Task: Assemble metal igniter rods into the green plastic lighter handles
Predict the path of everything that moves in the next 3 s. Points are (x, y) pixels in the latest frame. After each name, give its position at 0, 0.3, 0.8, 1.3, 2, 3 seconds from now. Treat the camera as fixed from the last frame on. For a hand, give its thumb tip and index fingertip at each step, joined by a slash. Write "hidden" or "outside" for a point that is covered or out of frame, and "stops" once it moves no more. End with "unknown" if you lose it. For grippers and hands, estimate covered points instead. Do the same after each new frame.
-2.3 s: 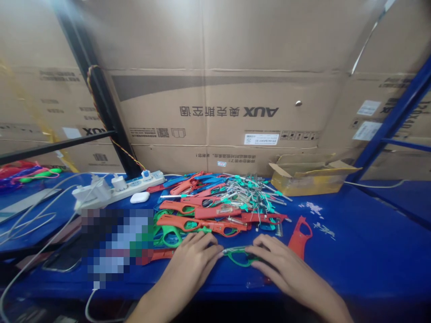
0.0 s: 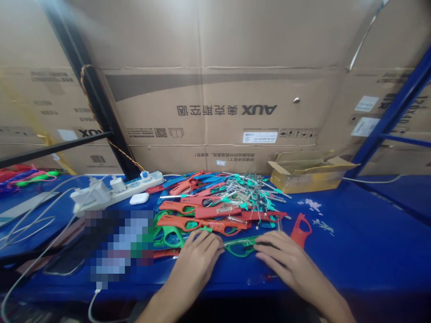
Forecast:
left hand: (222, 245)/(224, 251) (223, 246)/(225, 251) (236, 242)/(230, 231) (233, 191)/(233, 199) (253, 228)/(259, 230) (250, 232)/(247, 235)

